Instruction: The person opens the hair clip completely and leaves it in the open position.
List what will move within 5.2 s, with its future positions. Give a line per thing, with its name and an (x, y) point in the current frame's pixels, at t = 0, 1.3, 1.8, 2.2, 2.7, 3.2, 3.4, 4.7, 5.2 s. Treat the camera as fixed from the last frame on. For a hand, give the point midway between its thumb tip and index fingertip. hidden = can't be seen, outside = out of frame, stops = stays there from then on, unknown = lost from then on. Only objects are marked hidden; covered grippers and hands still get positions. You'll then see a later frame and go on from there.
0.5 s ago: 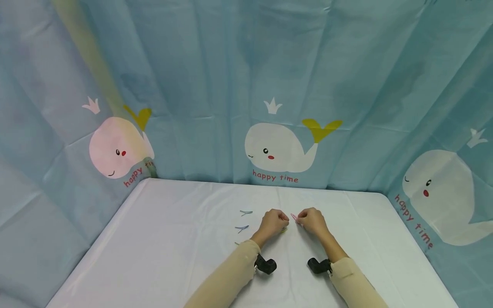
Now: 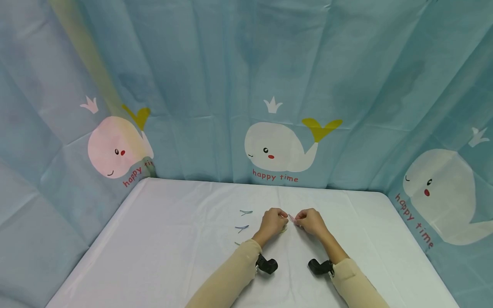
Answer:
pink hair clip: (293, 219) (291, 225) (288, 224) (284, 226) (283, 224) (284, 225) (285, 225) (289, 230) (290, 230)
left hand: (283, 221) (283, 223) (281, 224) (278, 225) (276, 225) (276, 227) (277, 228) (282, 233) (283, 232)
right hand: (292, 224) (289, 227) (288, 227) (283, 228) (282, 227) (283, 226) (283, 226) (286, 229) (289, 230)

